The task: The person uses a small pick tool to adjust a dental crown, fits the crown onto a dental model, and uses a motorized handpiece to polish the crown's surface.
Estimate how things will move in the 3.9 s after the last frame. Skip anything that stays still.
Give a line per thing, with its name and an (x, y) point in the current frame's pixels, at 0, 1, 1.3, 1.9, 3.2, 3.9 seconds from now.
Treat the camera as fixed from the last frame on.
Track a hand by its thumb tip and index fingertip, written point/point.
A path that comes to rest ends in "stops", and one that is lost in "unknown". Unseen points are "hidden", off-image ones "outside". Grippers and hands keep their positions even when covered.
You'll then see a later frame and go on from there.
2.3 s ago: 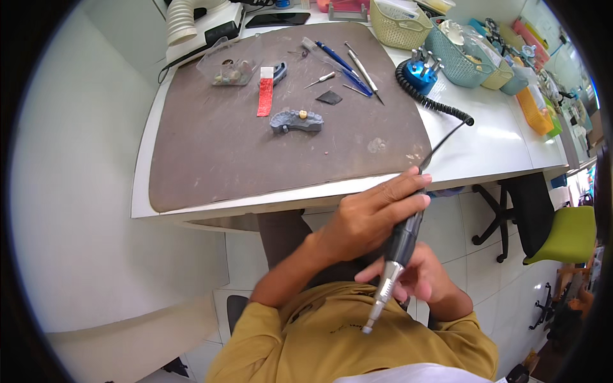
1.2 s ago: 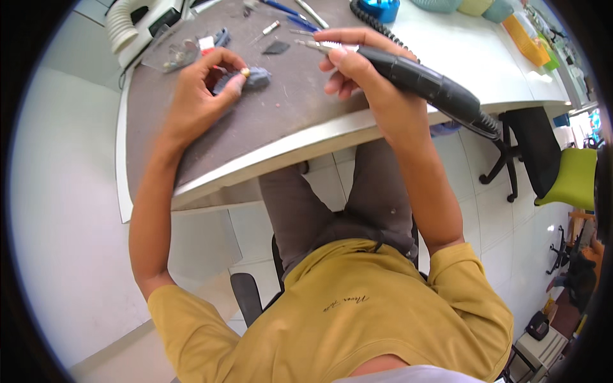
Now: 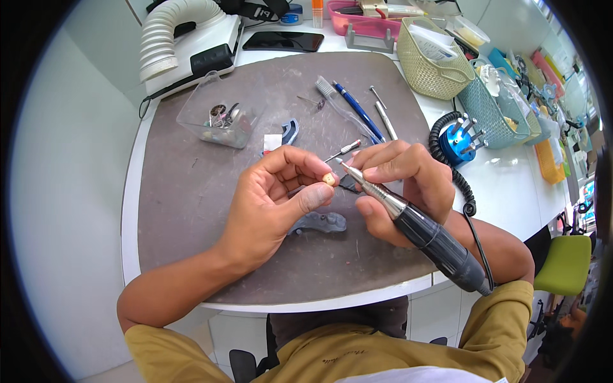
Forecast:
black and silver motorized handpiece: (418, 228) (410, 238) (409, 238) (408, 238) (406, 236) (417, 226)
right hand: (351, 201)/(367, 175) (349, 210)/(361, 193) (350, 216)/(361, 191) (350, 215)/(360, 191) (349, 211)/(357, 188) (358, 204)/(367, 175)

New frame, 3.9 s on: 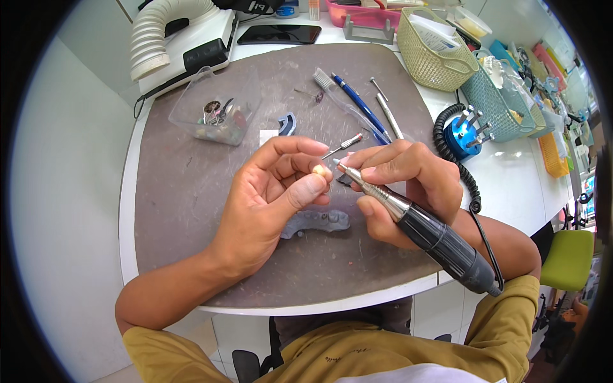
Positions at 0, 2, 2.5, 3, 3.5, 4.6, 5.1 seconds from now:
black and silver motorized handpiece: (421, 226) (411, 235) (411, 236) (409, 233) (410, 232) (497, 166) (435, 175)
small ivory dental crown: (319, 170) (326, 179) (326, 179) (326, 179) (327, 179) hidden (305, 139)
left hand: (319, 180)/(318, 157) (319, 179)/(318, 167) (316, 176)/(318, 168) (318, 178)/(319, 167) (316, 178)/(318, 167) (310, 157)/(319, 148) (298, 139)/(311, 122)
right hand: (359, 203)/(368, 173) (350, 209)/(359, 181) (351, 209)/(359, 181) (349, 207)/(358, 179) (350, 205)/(359, 184) (440, 136)/(439, 165) (425, 177)/(442, 154)

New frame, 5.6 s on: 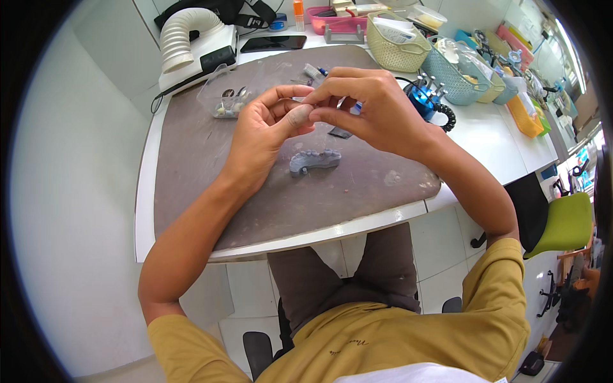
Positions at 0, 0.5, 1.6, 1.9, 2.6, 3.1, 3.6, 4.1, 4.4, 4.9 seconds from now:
small ivory dental crown: (323, 99) (345, 95) (334, 126) (333, 128) (332, 128) (332, 132) (332, 134) (311, 131) (309, 126) (319, 160)
gray-blue dental model with teeth: (314, 161) (314, 148) (326, 130) (325, 128) (324, 125) (326, 126) (323, 124) (315, 134) (314, 129) (328, 157)
left hand: (305, 102)/(310, 93) (324, 162)/(318, 140) (318, 138)/(316, 124) (320, 139)/(313, 125) (323, 141)/(312, 125) (323, 143)/(314, 126) (323, 149)/(314, 126) (311, 140)/(299, 121) (310, 137)/(297, 121) (313, 170)/(316, 151)
right hand: (318, 115)/(311, 101) (349, 90)/(335, 94) (343, 126)/(336, 121) (341, 128)/(336, 125) (337, 122)/(333, 125) (336, 128)/(334, 137) (336, 133)/(335, 136) (353, 124)/(351, 112) (349, 145)/(346, 131) (348, 121)/(348, 127)

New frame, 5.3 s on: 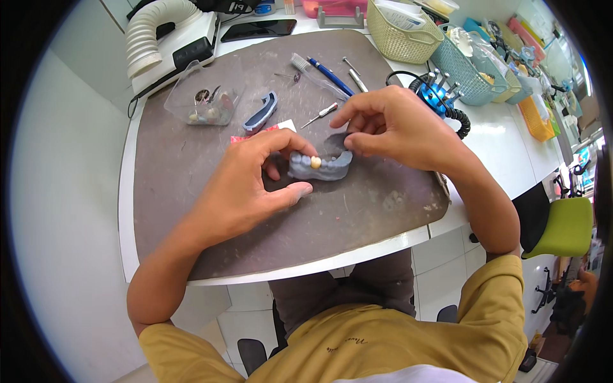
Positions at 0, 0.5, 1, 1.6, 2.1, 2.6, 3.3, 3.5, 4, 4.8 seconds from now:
small ivory dental crown: (315, 162) (318, 177) stops
gray-blue dental model with teeth: (319, 168) (322, 179) (313, 175) (313, 174) (312, 173) (313, 174) (308, 176) (309, 174) (313, 175) (315, 177)
small dark articulating paper: (336, 142) (334, 169) (327, 178) (327, 177) (326, 175) (326, 178) (332, 165) (331, 163) (330, 166) (323, 174)
right hand: (349, 143)/(342, 127) (358, 163)/(347, 159) (355, 176)/(344, 171) (354, 178)/(344, 171) (351, 178)/(344, 171) (349, 173)/(329, 162) (353, 179)/(328, 170) (351, 178)/(321, 166) (351, 180)/(327, 165) (351, 173)/(336, 162)

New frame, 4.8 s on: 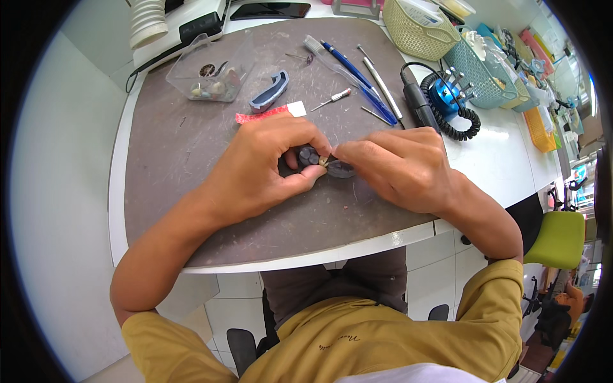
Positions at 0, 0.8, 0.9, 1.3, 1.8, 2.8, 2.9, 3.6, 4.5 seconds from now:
small dark articulating paper: (332, 160) (341, 147) (341, 153) (340, 161) (338, 164) hidden hidden (340, 159) (350, 122)
right hand: (360, 161)/(347, 149) (367, 139)/(355, 131) (365, 145)/(353, 139) (360, 152)/(350, 146) (359, 157)/(350, 150) (355, 162)/(346, 154) (355, 162)/(346, 154) (351, 157)/(348, 149) (366, 121)/(358, 109)

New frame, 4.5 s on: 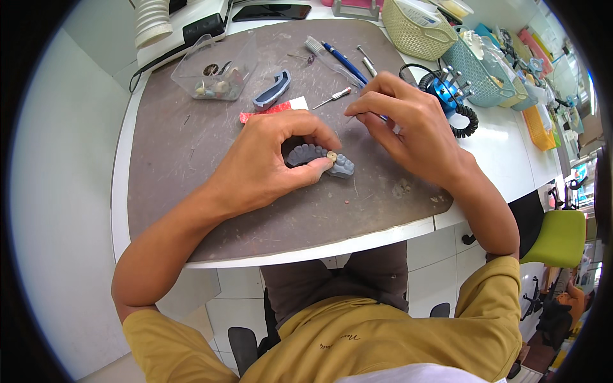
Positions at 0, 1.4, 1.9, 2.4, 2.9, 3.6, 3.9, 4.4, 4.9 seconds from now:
black and silver motorized handpiece: hidden (455, 97) (408, 180) (409, 178) (407, 180) (408, 180) (408, 180) (406, 179) hidden
small ivory dental crown: (331, 156) (298, 109) (312, 130) (317, 134) stops
left hand: (323, 164)/(328, 151) (297, 118)/(300, 102) (309, 134)/(310, 124) (313, 142)/(305, 127) (313, 140)/(303, 129) (314, 138)/(305, 126) stops
right hand: (366, 118)/(358, 106) (395, 78)/(387, 87) (346, 161)/(364, 128) (348, 168)/(362, 131) (347, 167)/(358, 132) (348, 169)/(358, 132) (346, 168)/(353, 131) (340, 163)/(356, 133) unknown

